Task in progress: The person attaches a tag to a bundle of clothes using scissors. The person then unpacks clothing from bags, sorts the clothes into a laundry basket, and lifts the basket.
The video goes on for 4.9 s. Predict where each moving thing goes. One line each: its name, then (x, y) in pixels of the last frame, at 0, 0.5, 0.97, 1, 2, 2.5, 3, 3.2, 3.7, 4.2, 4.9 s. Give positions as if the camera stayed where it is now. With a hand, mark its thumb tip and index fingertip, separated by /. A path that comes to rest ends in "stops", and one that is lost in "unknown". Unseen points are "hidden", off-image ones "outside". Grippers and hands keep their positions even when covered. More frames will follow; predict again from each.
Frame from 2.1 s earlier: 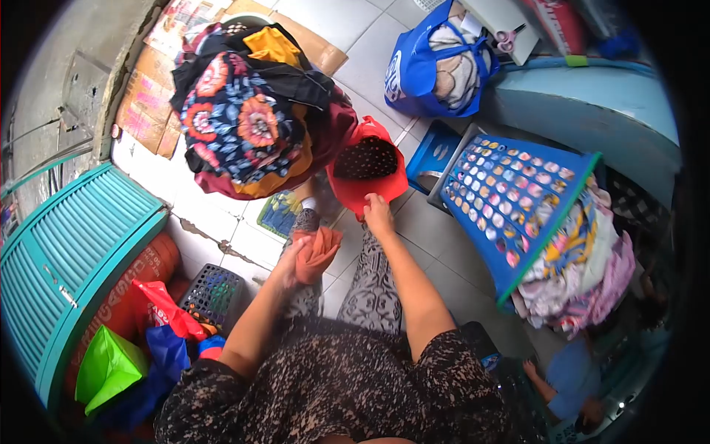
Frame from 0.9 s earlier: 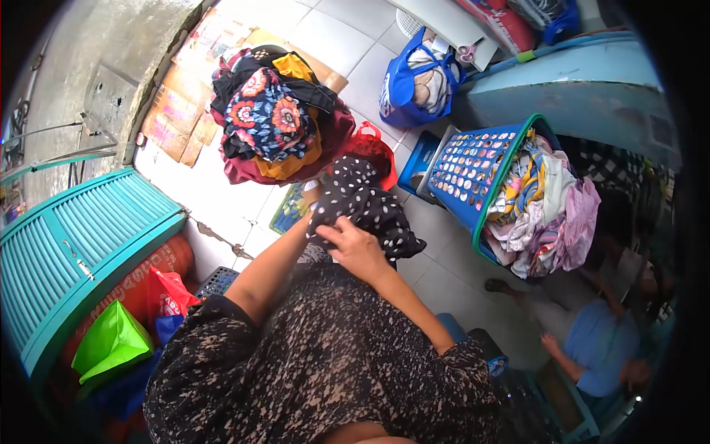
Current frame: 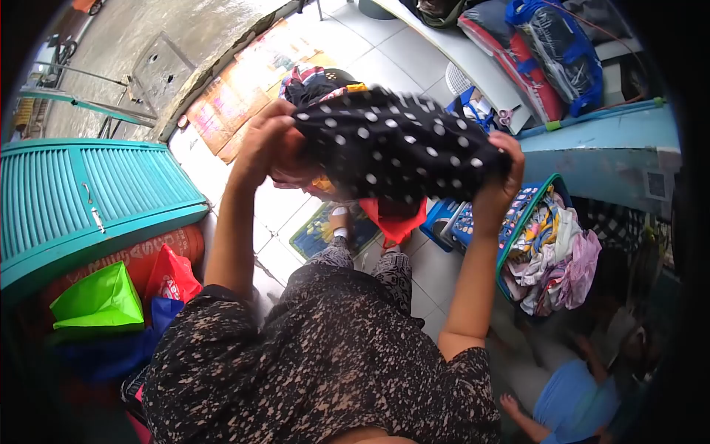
red tote bag: (396, 216) (405, 200) (405, 200) (405, 200) (405, 200) (402, 200) (396, 206) (395, 207) (418, 225) (415, 246) (413, 225)
rust orange cloth: (291, 158) (332, 239) (359, 253) (359, 253) (417, 155) (352, 115) stops
black polka dot garment: (399, 147) (357, 139) stops
blue-gray garment: hidden hidden hidden hidden (363, 166) (329, 105) (325, 110) (324, 112) (320, 117) stops
bundle of pink and white clothes: hidden hidden hidden hidden hidden (406, 186) (399, 199) (400, 198) (418, 215) (411, 252) (448, 240)
left hand: (292, 121)/(297, 118) (328, 202)/(330, 205) (353, 233)/(364, 239) (352, 232)/(364, 238) (316, 143)/(346, 144) (367, 137)/(371, 122) (385, 199)/(375, 192) (379, 201)/(377, 197) (414, 215)/(414, 218) (389, 228)/(386, 230) (404, 222)/(400, 220)
right hand: (485, 156)/(491, 144) (400, 234)/(399, 228) (408, 211)/(407, 204) (408, 208)/(407, 200) (400, 191)/(396, 160) (399, 220)/(404, 217) (404, 199)/(405, 203) (406, 192)/(409, 194) (433, 218)/(433, 215) (435, 246)/(435, 239) (468, 254)/(461, 246)

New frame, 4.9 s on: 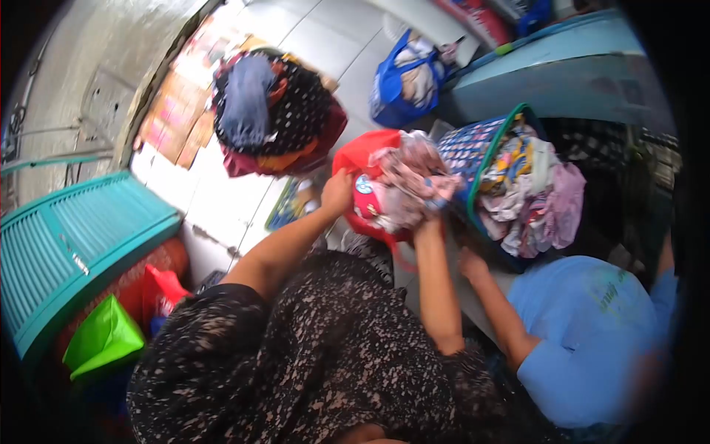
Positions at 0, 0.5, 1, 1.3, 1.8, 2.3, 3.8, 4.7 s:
red tote bag: (368, 178) (341, 144) (392, 127) (417, 108) (327, 220) (411, 163) (339, 143) (343, 160)
bundle of pink and white clothes: (405, 183) (422, 176) (525, 168) (353, 190) (527, 206) (593, 228) (525, 205) (530, 213)
cream and green plaid sheet: hidden hidden hidden (408, 149) (448, 166) (496, 190) (425, 201) (417, 229)
left hand: (354, 175)/(351, 175) (343, 170)/(341, 174) (369, 134)/(365, 126) (399, 106)/(403, 99) (373, 175)/(375, 165) (431, 104)/(437, 107) (370, 109)/(382, 116) (360, 143)/(370, 138)
right hand: (428, 191)/(420, 185) (478, 187)/(457, 169) (556, 204)/(551, 172) (386, 216)/(379, 182) (586, 246)/(591, 199) (611, 283)/(616, 264) (546, 228)/(558, 228) (433, 239)/(460, 222)

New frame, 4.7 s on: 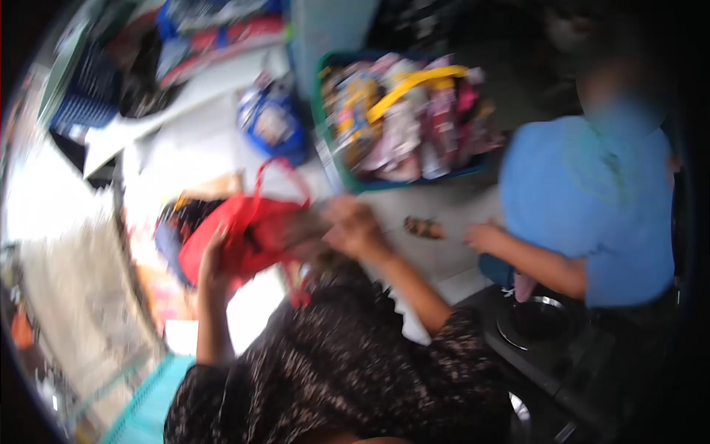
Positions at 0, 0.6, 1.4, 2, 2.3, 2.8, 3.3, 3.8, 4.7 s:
red tote bag: (244, 239) (278, 228) (304, 213) (288, 196) (283, 207) (299, 236) (288, 234) (276, 244) (267, 198)
cream and green plaid sheet: (314, 239) (347, 269) (303, 268) (280, 236) (305, 234) (309, 278) (289, 299) (327, 230) (310, 182)
left hand: (225, 227)/(234, 214) (252, 225)/(255, 213) (262, 229)/(265, 225) (264, 223)/(260, 223) (250, 245)/(234, 242) (277, 295)/(286, 291) (269, 240)/(271, 230) (249, 223)/(256, 222) (300, 247)/(303, 237)
right hand: (339, 230)/(337, 201) (313, 239)/(304, 234) (300, 256)/(285, 254) (290, 235)/(269, 230) (304, 218)/(294, 209) (304, 336)/(295, 325) (283, 349)/(263, 353) (341, 230)/(347, 210) (266, 136)/(266, 111)

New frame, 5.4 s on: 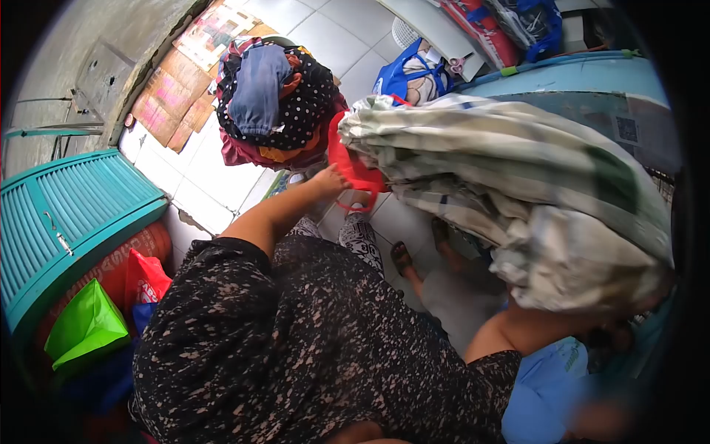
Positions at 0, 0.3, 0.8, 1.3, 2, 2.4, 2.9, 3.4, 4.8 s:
red tote bag: (353, 158) (352, 172) (358, 152) (358, 152) (358, 152) (358, 152) (358, 152) (358, 152) (381, 182)
cream and green plaid sheet: (521, 194) (516, 164) (501, 152) (515, 109) (288, 103) (290, 105) (285, 116) stops
left hand: (342, 195)/(349, 186) (330, 165)/(332, 156) (412, 144)/(399, 88) outside (229, 85)/(223, 88) (267, 94)/(226, 92) (342, 205)/(351, 187) (326, 163)/(321, 157) (369, 182)/(370, 180)

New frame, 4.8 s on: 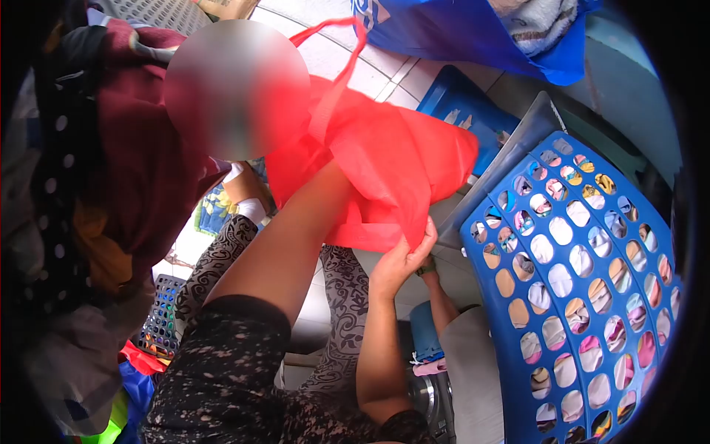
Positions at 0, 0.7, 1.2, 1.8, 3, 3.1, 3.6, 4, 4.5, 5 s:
red tote bag: (372, 166) (340, 212) (303, 295) (317, 407) outside (283, 443) (224, 419) (171, 411) (158, 438) (110, 422)
left hand: (350, 159)/(352, 152) outside unknown
right hand: (410, 227)/(421, 213) (424, 299)/(435, 275) (397, 389)/(412, 370) outside outside outside outside (183, 443)/(156, 430) (175, 443)/(148, 436) (97, 440)/(96, 435)

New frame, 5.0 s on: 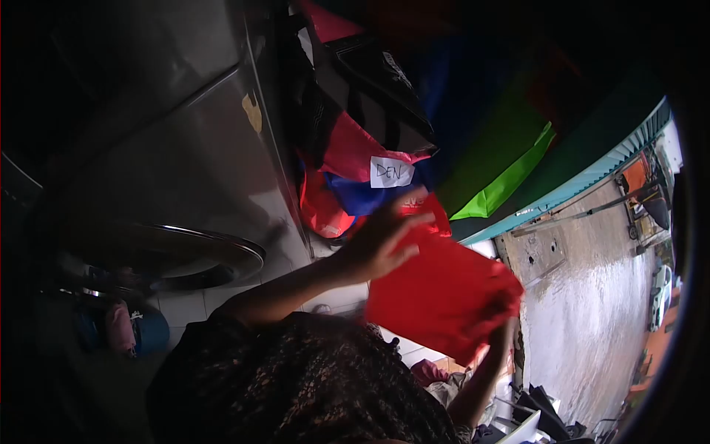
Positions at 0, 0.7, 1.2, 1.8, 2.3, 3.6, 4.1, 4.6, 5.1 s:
red tote bag: (442, 294) (333, 88) (359, 103) hidden hidden hidden hidden hidden hidden
pink and black bag: (364, 111) (355, 88) (380, 114) hidden hidden hidden hidden hidden hidden
left hand: (409, 254)/(429, 227) (303, 91)/(296, 61) (347, 169)/(345, 149) (347, 407)/(341, 404) (397, 396)/(396, 393) (361, 387)/(362, 383) outside outside outside
right hand: (480, 305)/(479, 295) (331, 126)/(324, 117) (424, 41)/(410, 33) outside outside (263, 330)/(265, 327) (249, 415)/(249, 411) outside outside

